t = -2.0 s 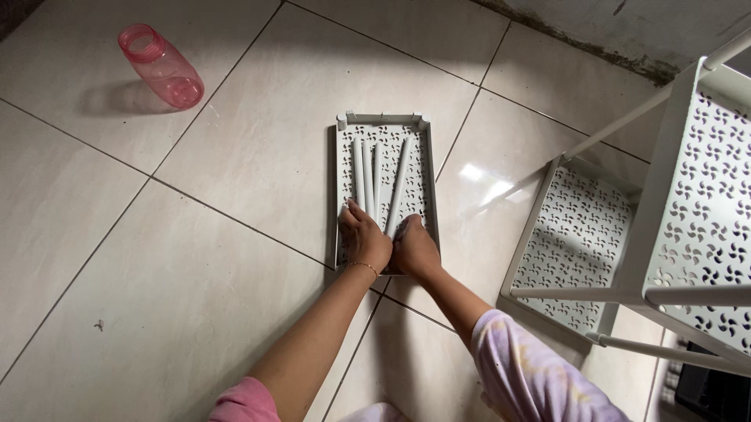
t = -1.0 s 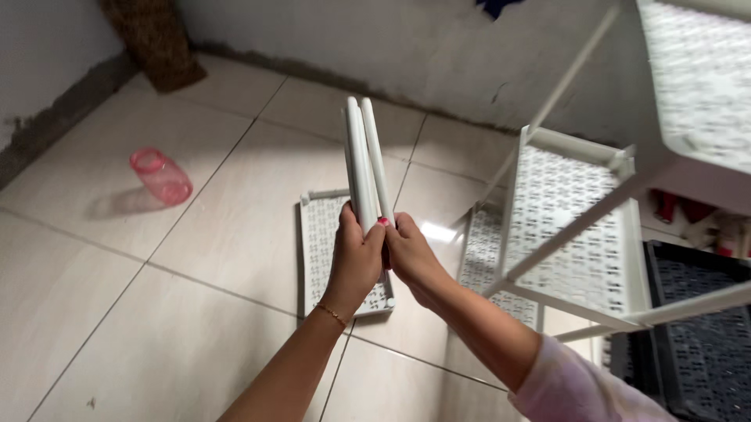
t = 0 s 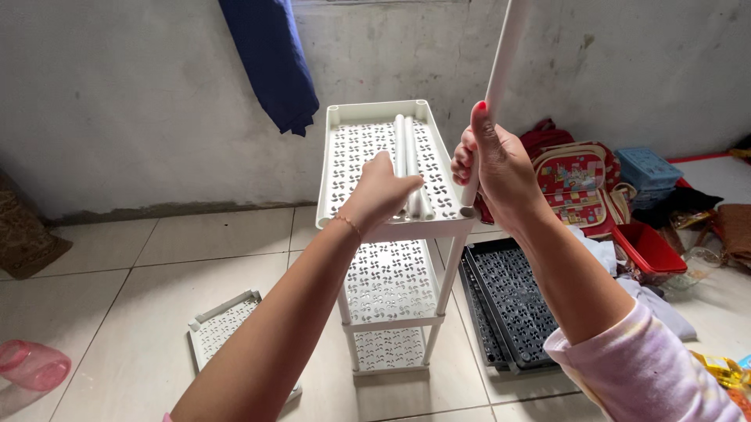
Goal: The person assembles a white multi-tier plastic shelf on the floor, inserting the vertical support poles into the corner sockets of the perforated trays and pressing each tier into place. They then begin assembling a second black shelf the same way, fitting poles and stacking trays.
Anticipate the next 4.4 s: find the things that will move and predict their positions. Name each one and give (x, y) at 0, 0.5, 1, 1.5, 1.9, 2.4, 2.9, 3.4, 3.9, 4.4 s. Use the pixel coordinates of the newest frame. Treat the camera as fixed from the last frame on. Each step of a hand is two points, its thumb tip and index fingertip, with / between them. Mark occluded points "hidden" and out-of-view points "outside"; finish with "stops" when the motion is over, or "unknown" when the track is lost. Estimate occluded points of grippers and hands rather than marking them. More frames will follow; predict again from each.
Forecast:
white plastic pole: (495, 94) (490, 113) (469, 111) (481, 106) (472, 109) stops
white plastic pole: (413, 162) (410, 160) (410, 160) (406, 147) (423, 153) (395, 108) (419, 107) (385, 117) (367, 127) (370, 122)
white plastic pole: (407, 162) (389, 156) stops
white plastic pole: (400, 158) (331, 154) stops
white multi-tier plastic shelf: (387, 252) (386, 256) (386, 257) (386, 257) (386, 257) (386, 257) (379, 254) (399, 256) stops
left hand: (417, 180)/(399, 175) (453, 230)/(450, 218) (453, 231)/(449, 232) (440, 179)/(416, 179) (430, 179)/(412, 167) (406, 186)/(392, 155) (339, 236)/(338, 214) (382, 245)/(373, 231) (379, 254)/(375, 225) (370, 239)/(370, 225)
right hand: (484, 109)/(478, 151) (487, 120)/(485, 172) (470, 140)/(471, 184) (463, 159)/(456, 180) (447, 177)/(466, 162) (415, 169)/(430, 129) (394, 157)/(390, 146) (366, 128)/(372, 168) (351, 156)/(359, 191) (402, 148)/(370, 175)

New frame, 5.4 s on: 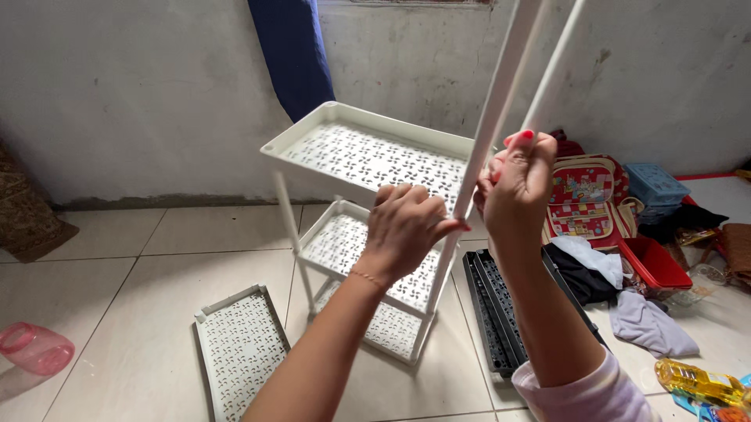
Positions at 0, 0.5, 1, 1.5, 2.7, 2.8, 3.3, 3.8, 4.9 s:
white plastic pole: (474, 83) (450, 76) (463, 61) (436, 71) (436, 71) (436, 71) (436, 71) (436, 71) (349, 55)
white plastic pole: (495, 103) (505, 85) (552, 88) (534, 91) (534, 91) (534, 91) (534, 91) (534, 91) (443, 61)
white plastic pole: (541, 100) (458, 93) (444, 99) (402, 113) (365, 121) (365, 120) (374, 118) (374, 118) (508, 105)
white plastic pole: (392, 155) (392, 155) (392, 155) (392, 155) (392, 155) (392, 155) (408, 202) hidden (573, 100)
white multi-tier plastic shelf: (370, 240) (366, 243) (407, 242) (408, 245) (404, 253) (403, 253) (404, 248) (396, 247) (393, 246)
left hand: (464, 226)/(435, 220) (367, 201)/(356, 192) (413, 210)/(400, 214) (377, 250)/(362, 227) (371, 253)/(357, 227) (370, 253)/(356, 226) (366, 244)/(357, 226) (367, 249)/(354, 231) (389, 216)/(354, 212)
right hand: (524, 136)/(509, 147) (441, 143)/(436, 145) (424, 143)/(419, 143) (403, 127)/(384, 158) (348, 169)/(344, 186) (348, 172)/(344, 186) (418, 187)/(414, 173) (404, 191)/(429, 202) (580, 86)/(553, 87)

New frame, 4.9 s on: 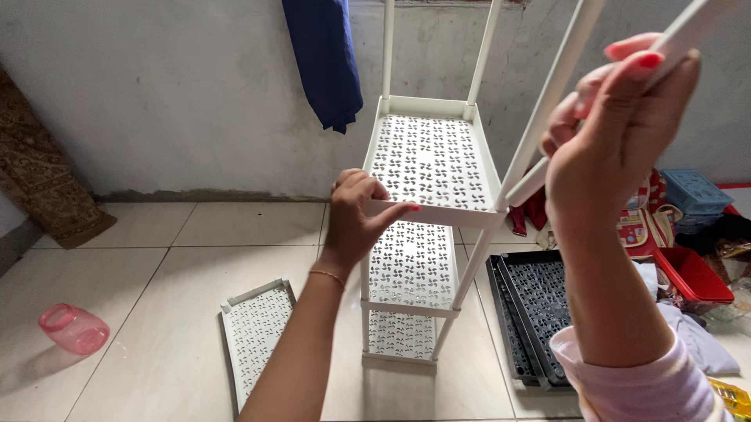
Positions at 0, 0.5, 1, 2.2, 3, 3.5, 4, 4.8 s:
white plastic pole: (388, 47) (416, 177) stops
white plastic pole: (483, 52) (486, 173) stops
white plastic pole: (548, 100) (593, 118) stops
white plastic pole: (628, 88) (472, 105) (447, 114) (444, 142) (444, 142) hidden hidden hidden
white perforated tray: (261, 343) (261, 343) (261, 343) (261, 343) (261, 343) (264, 337) (252, 299) (100, 52)
white multi-tier plastic shelf: (417, 246) (446, 253) (446, 257) (461, 263) stops
left hand: (419, 212)/(382, 207) (447, 229)/(421, 212) (447, 230)/(421, 220) (401, 186)/(404, 177) (249, 362)/(227, 361) (247, 375)/(246, 384) (232, 352)/(235, 355) (135, 223)/(151, 230)
right hand: (636, 73)/(602, 77) (491, 80)/(466, 110) (457, 84)/(440, 107) (419, 186)/(454, 181) (312, 330)/(317, 323) (317, 346)/(326, 342) (313, 316)/(309, 316) (284, 183)/(277, 194)

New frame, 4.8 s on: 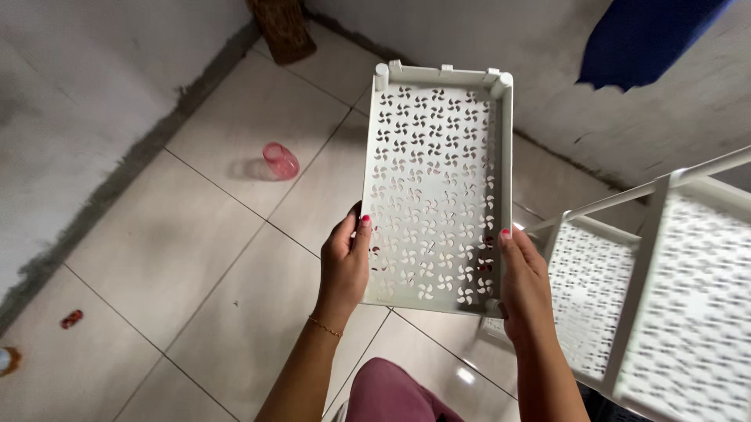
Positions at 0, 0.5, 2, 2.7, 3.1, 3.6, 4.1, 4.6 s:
white perforated tray: (435, 190) hidden hidden outside outside outside outside outside
left hand: (367, 220)/(372, 212) (494, 171)/(502, 141) outside/(723, 270) outside outside outside outside (646, 388)/(657, 358)
right hand: (505, 234)/(489, 225) outside outside outside outside outside outside outside

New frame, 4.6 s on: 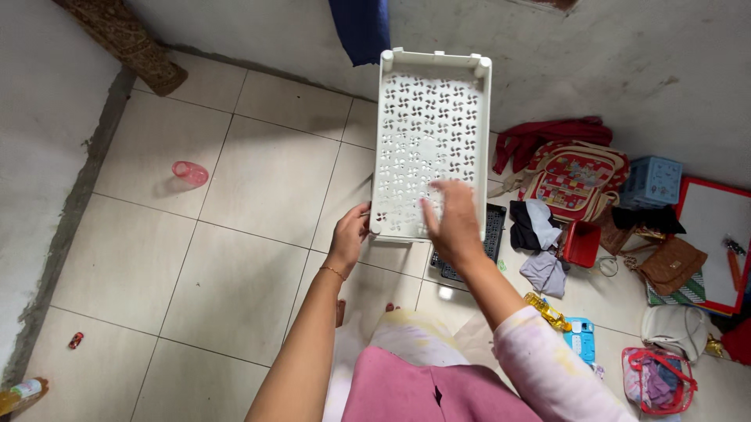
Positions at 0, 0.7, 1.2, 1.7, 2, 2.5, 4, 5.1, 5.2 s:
white perforated tray: (429, 148) (422, 148) (423, 146) (422, 153) (417, 173) (407, 191) (401, 187) (412, 182) (416, 183)
white multi-tier plastic shelf: (365, 183) (365, 183) (365, 183) (372, 205) (371, 217) (357, 231) (333, 243) (335, 240) (340, 242)
left hand: (363, 218)/(374, 205) (390, 244)/(397, 236) (386, 246)/(403, 230) (372, 172)/(347, 143) (346, 172)/(342, 146) (337, 207)/(342, 195) (336, 192)/(340, 184) (334, 178)/(341, 182) (332, 178)/(340, 179)
right hand: (422, 201)/(434, 183) (386, 191)/(395, 220) (385, 191)/(393, 214) (411, 228)/(403, 202) (365, 190)/(371, 173) (329, 213)/(337, 198) (329, 197)/(339, 192) (340, 163)/(355, 155) (339, 162)/(355, 155)

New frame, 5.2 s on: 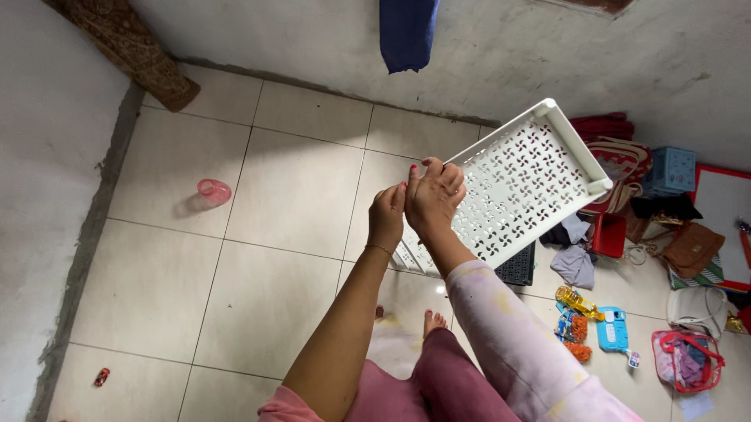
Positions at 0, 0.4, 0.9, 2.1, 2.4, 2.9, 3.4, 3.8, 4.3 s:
white perforated tray: (516, 188) (500, 197) (477, 186) (256, 95) (240, 91) (230, 100) hidden hidden hidden
white multi-tier plastic shelf: (417, 252) (466, 229) (448, 226) (264, 163) (263, 161) (249, 161) stops
black perforated tray: (516, 265) (516, 265) (516, 265) (516, 265) (516, 265) (516, 265) (516, 265) (516, 265) (506, 253)
left hand: (401, 186)/(404, 187) (433, 226)/(398, 213) (389, 175)/(371, 162) (187, 110)/(170, 82) (196, 101)/(153, 70) (448, 194)/(446, 175) (509, 260)/(499, 245) (493, 255)/(472, 234) (477, 243)/(464, 233)
right hand: (411, 170)/(425, 162) (570, 165)/(581, 148) (555, 189)/(550, 201) (355, 122)/(345, 133) (342, 114)/(343, 143) (504, 218)/(494, 214) (578, 283)/(571, 275) (533, 273)/(542, 273) (517, 260)/(511, 261)

